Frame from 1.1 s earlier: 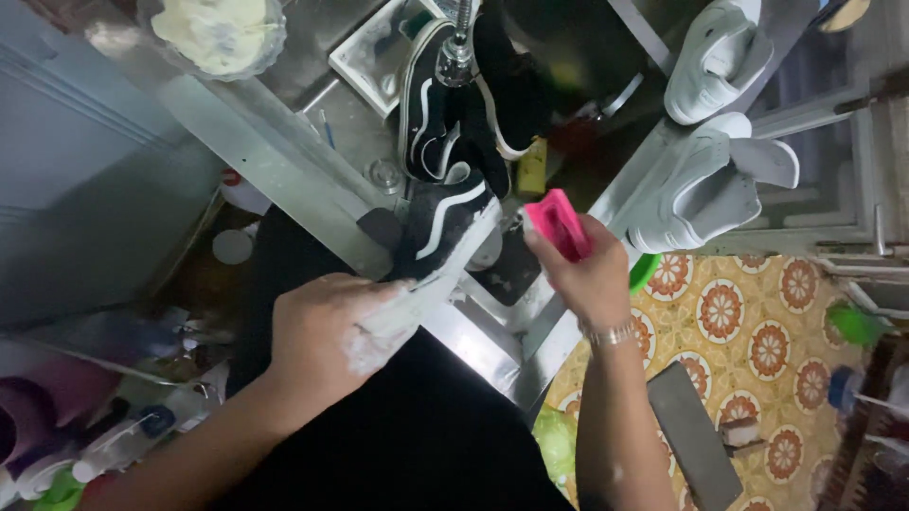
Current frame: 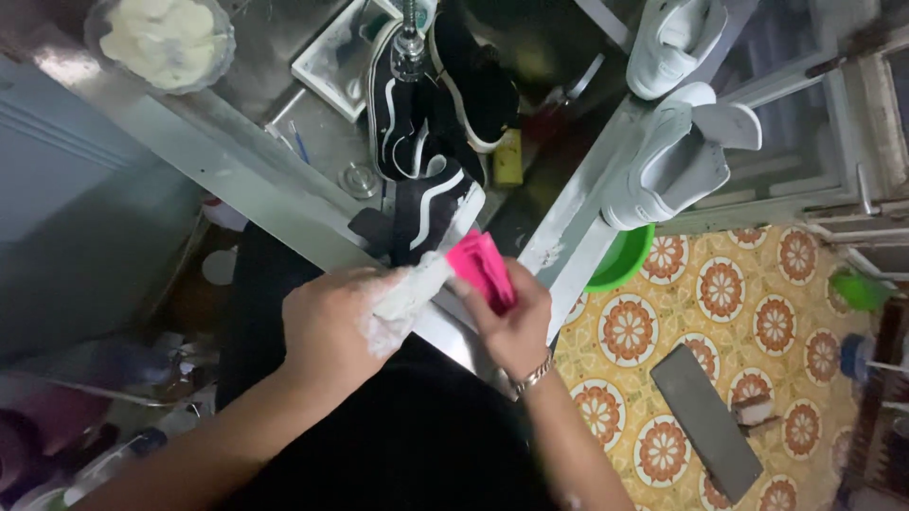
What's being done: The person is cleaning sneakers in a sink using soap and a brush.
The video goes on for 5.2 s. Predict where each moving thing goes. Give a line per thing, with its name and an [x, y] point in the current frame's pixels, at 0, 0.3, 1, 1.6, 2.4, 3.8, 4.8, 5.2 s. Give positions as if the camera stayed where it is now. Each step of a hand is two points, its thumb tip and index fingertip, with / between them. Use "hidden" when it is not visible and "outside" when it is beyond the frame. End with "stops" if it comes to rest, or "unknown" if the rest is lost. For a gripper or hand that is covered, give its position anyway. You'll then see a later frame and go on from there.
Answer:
black sneaker with white stripe: [423, 248] [427, 247] [427, 247] [390, 277] [393, 271] [393, 272] [396, 264] [395, 262]
pink scrub brush: [480, 270] [483, 269] [445, 309] [447, 295] [474, 275] [515, 239] [460, 286] [515, 238]
left hand: [404, 311]/[405, 270] [411, 308]/[405, 270] [401, 317]/[395, 281] [363, 350]/[363, 293] [369, 344]/[363, 293] [351, 347]/[358, 290] [345, 334]/[351, 287] [337, 326]/[346, 289]
right hand: [445, 298]/[464, 281] [448, 299]/[465, 274] [440, 313]/[455, 280] [448, 300]/[463, 274] [449, 299]/[460, 274] [481, 267]/[502, 258] [452, 289]/[468, 268] [478, 256]/[493, 252]

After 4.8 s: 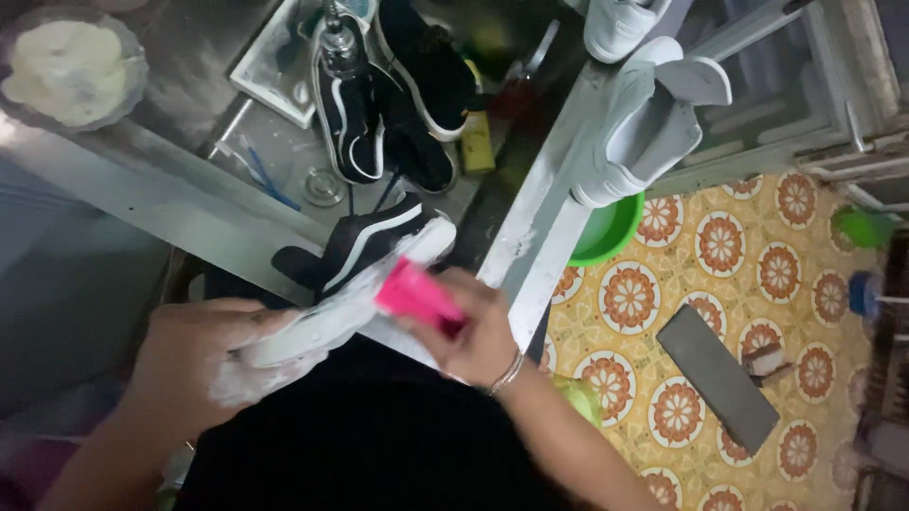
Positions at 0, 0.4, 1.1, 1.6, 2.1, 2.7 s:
black sneaker with white stripe: [348, 284] [351, 279] [369, 286] [347, 274] [464, 286] [428, 288]
pink scrub brush: [420, 297] [477, 236] [494, 273] [533, 268] [599, 321] [604, 296]
left hand: [299, 367]/[302, 316] [294, 357]/[301, 316] [262, 294]/[307, 244] [446, 358]/[490, 258] [494, 321]/[548, 221] [526, 333]/[566, 232]
right hand: [413, 301]/[427, 276] [439, 261]/[456, 253] [505, 255]/[488, 245] [535, 270]/[530, 252] [593, 320]/[618, 286] [571, 299]/[599, 283]

